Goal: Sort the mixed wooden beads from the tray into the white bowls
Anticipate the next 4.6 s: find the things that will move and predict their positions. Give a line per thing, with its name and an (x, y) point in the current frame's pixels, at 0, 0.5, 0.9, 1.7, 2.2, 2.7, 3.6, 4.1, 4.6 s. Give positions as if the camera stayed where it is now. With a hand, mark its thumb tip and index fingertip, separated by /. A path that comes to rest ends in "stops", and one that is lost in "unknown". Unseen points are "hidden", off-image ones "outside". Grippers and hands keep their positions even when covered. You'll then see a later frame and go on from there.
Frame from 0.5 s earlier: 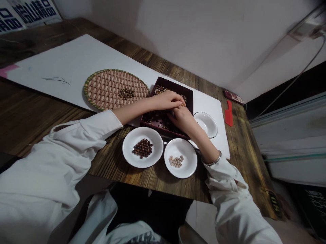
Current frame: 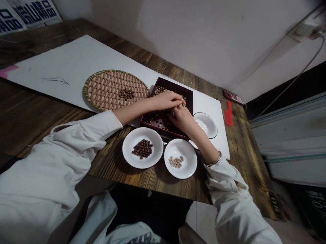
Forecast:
left hand: (180, 103)/(185, 105) (180, 102)/(185, 104) (179, 101)/(185, 102) (178, 100)/(183, 98) (177, 101)/(183, 99) (177, 101)/(183, 99) (176, 101)/(182, 98) (172, 99)/(180, 97) (171, 98)/(177, 101)
right hand: (168, 114)/(168, 109) (169, 114)/(169, 108) (170, 113)/(170, 106) (176, 106)/(179, 95) (176, 106)/(181, 93) (176, 107)/(181, 95) (175, 108)/(181, 95) (174, 110)/(178, 99) (173, 110)/(178, 99)

